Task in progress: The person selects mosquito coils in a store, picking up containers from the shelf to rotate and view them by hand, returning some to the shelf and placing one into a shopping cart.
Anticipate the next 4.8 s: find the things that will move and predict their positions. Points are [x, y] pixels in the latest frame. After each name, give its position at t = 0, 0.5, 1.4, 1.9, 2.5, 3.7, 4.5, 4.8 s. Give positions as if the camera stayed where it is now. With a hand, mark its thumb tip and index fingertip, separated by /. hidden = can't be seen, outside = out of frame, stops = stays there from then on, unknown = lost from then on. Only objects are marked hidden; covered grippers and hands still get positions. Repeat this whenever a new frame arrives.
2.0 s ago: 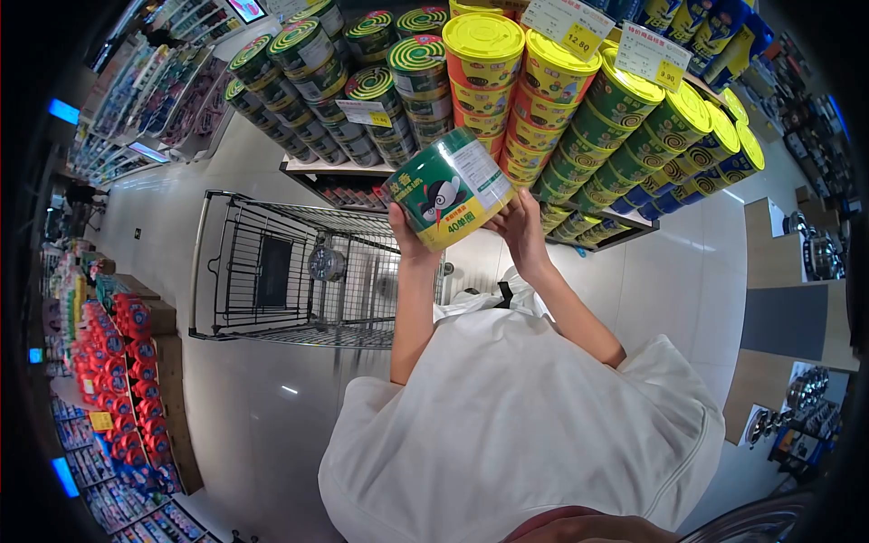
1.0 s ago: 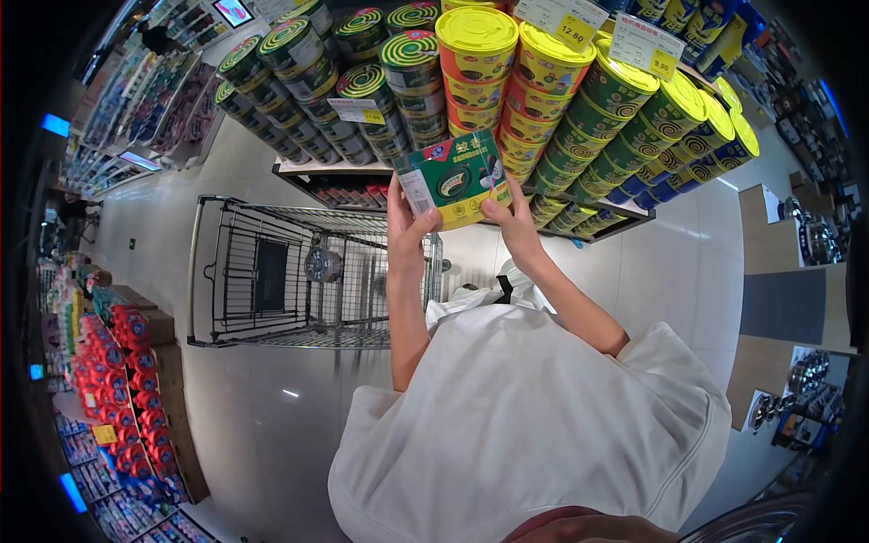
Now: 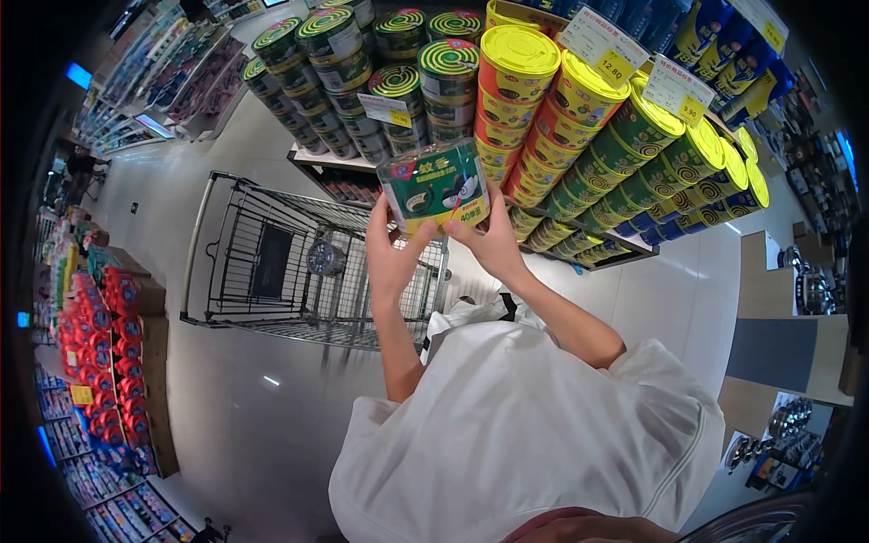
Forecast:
green and yellow mosquito coil tub: [434, 187] [395, 162] [384, 76] [385, 70] stops
left hand: [431, 222]/[402, 193] [411, 182]/[374, 161] [405, 85]/[360, 76] [406, 84]/[356, 71] [402, 87]/[356, 75] [511, 135]/[433, 61] [477, 535]/outside [228, 359]/[184, 295]
right hand: [450, 222]/[473, 180] [427, 212]/[455, 146] [523, 259]/[532, 239] [518, 261]/[525, 242] [513, 249]/[518, 231] [687, 119]/[637, 75] [804, 195]/[804, 116] [489, 129]/[499, 139]

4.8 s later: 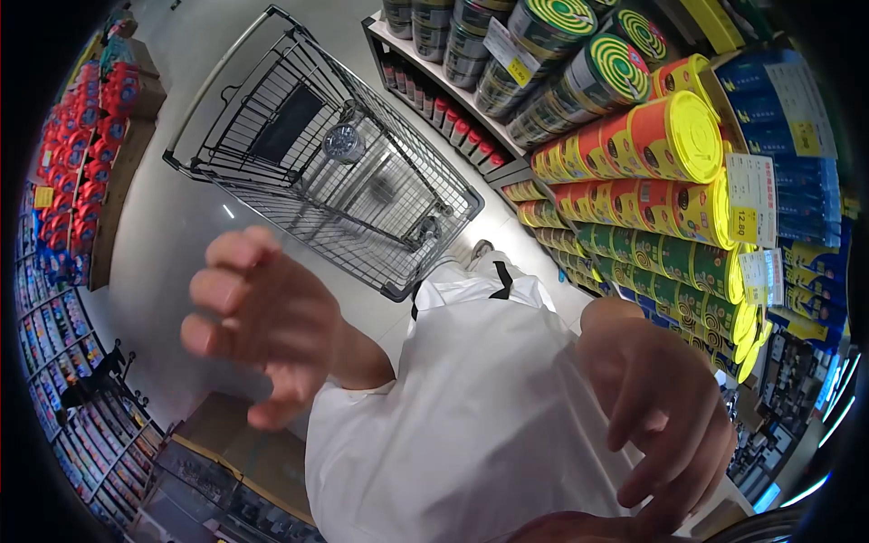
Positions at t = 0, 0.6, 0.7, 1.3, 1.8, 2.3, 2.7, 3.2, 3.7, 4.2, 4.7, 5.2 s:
green and yellow mosquito coil tub: [345, 143] [345, 143] [345, 143] [345, 141] [350, 172] [393, 151] [559, 240] [624, 329] [601, 371] [579, 372] [552, 304] [536, 205]
left hand: [268, 431]/[203, 350] [356, 148]/[344, 149] [360, 142]/[344, 143] [357, 137]/[325, 128] [345, 169]/[322, 174] [370, 183]/[367, 149] [571, 330]/[518, 240] [592, 390]/[614, 299] [576, 416]/[606, 338] [555, 415]/[581, 342] [525, 359]/[544, 285] [530, 262]/[523, 181]
right hand: [680, 486]/[672, 511] [445, 230]/[438, 215] [473, 237]/[469, 227] [532, 288]/[531, 287] [527, 266]/[524, 264] [504, 231]/[502, 218] [574, 315]/[591, 256] [639, 397]/[636, 341] [615, 445]/[635, 398] [596, 440]/[615, 397] [586, 369]/[598, 319] [554, 265]/[582, 207]

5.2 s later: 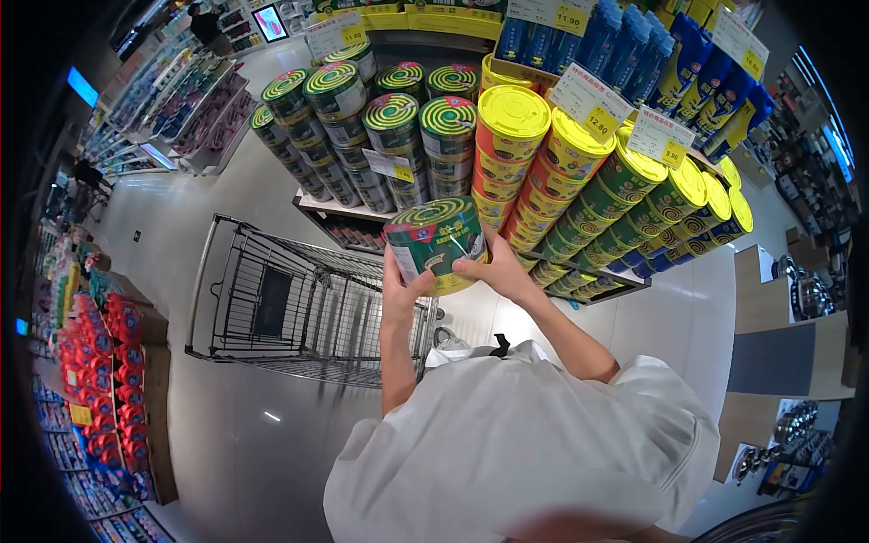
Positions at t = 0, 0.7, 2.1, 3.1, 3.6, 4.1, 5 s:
green and yellow mosquito coil tub: [437, 244] [404, 174] [452, 58] stops
left hand: [432, 273]/[410, 234] [422, 191]/[373, 159] [467, 64]/[429, 45] [469, 73]/[426, 49] [465, 74]/[425, 51] [459, 75]/[410, 55] [418, 304]/[399, 297]
right hand: [454, 265]/[460, 222] [415, 201]/[438, 150] [489, 216]/[480, 189] [485, 221]/[476, 195] [486, 222]/[477, 203] [484, 226]/[476, 209] [448, 280]/[441, 266]

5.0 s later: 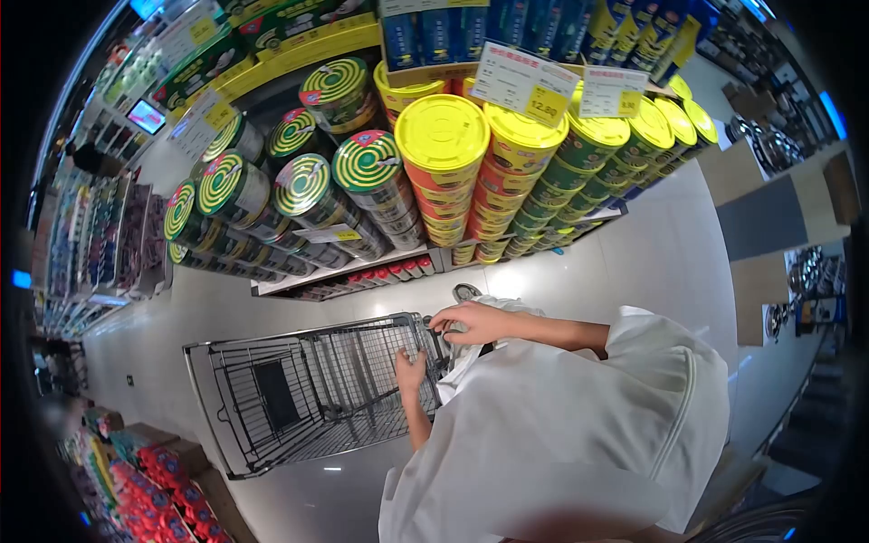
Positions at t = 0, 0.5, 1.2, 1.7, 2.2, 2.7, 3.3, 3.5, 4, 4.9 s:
blue mosquito coil tub with yellow lid: [694, 130] [694, 130] [694, 130] [694, 130] [691, 131] [692, 133] [737, 156] [737, 189] [688, 245] [690, 251]
metal wire shopping cart: [319, 390] [324, 390] [357, 393] [372, 395] [375, 386] [376, 381] [370, 386] stops
left hand: [424, 351]/[402, 349] [438, 371]/[426, 377] [468, 377]/[441, 391] [495, 333]/[474, 343] [512, 331]/[487, 329] [502, 324]/[491, 321] [595, 250]/[589, 238] [672, 225]/[667, 207] [696, 236]/[687, 224] [684, 254]/[703, 242]
right hand: [449, 337]/[434, 325] [491, 337]/[477, 323] [684, 253]/[686, 239] [716, 157]/[734, 146] [693, 134]/[711, 128] [693, 134]/[711, 134] [755, 168]/[759, 159] [770, 202]/[761, 183] [726, 233]/[696, 223] [744, 237]/[726, 230]

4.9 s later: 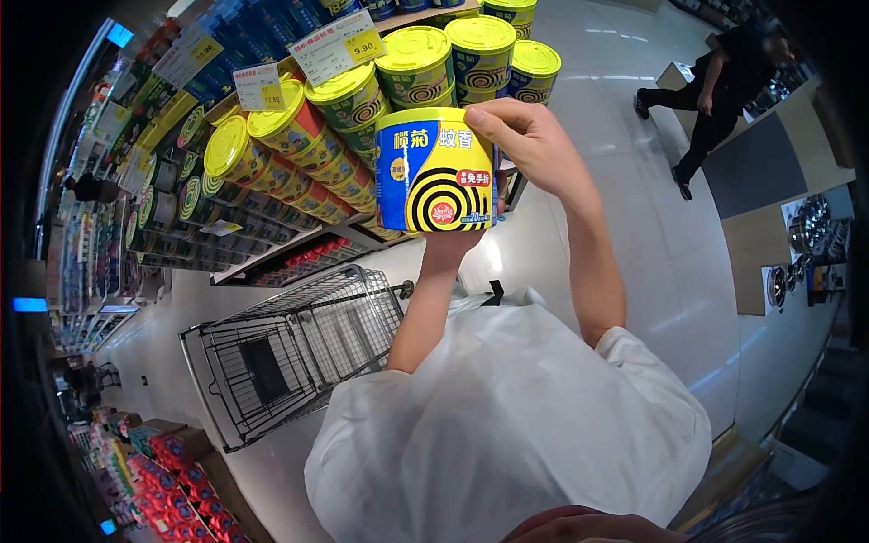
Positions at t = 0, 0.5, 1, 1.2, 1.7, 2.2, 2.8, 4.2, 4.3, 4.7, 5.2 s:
blue mosquito coil tub with yellow lid: [436, 171] [439, 213] [380, 246] [347, 244] [322, 257] [311, 308] [330, 333] [358, 328] stops
left hand: [423, 177]/[470, 153] [418, 226]/[466, 194] [341, 268]/[371, 234] [309, 285]/[331, 248] [294, 275]/[254, 273] [278, 334]/[251, 295] [330, 328]/[293, 337] [367, 324]/[344, 338] [367, 328]/[346, 342] [372, 335]/[354, 348] [373, 337]/[357, 348]
right hand: [473, 116]/[468, 122] [469, 162]/[458, 162] [394, 202]/[390, 200] [368, 228]/[368, 220] [333, 255]/[332, 228] [306, 278]/[306, 296] [329, 302]/[336, 305] [142, 367]/[149, 389] [140, 410]/[130, 410] [162, 463]/[146, 463] [206, 407]/[193, 371]

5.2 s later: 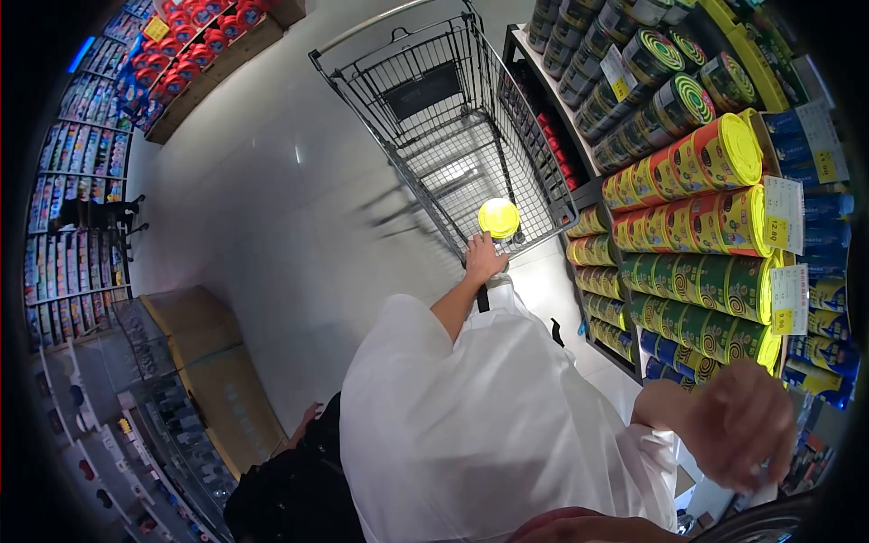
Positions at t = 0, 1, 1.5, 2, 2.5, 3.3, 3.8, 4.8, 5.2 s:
metal wire shopping cart: [451, 144] [454, 135] [456, 130] [456, 124] [643, 127] stops
left hand: [504, 257]/[486, 234] [505, 256]/[490, 248] [504, 256]/[493, 252] [505, 255]/[493, 253] [748, 181]/[753, 148] unknown
right hand: [729, 499]/[751, 476] [556, 290]/[554, 283] [561, 294]/[559, 288] [572, 297]/[571, 291] [577, 302]/[574, 295] [577, 305]/[574, 298] [578, 306]/[576, 299] [583, 307]/[581, 301] [588, 309]/[585, 304]

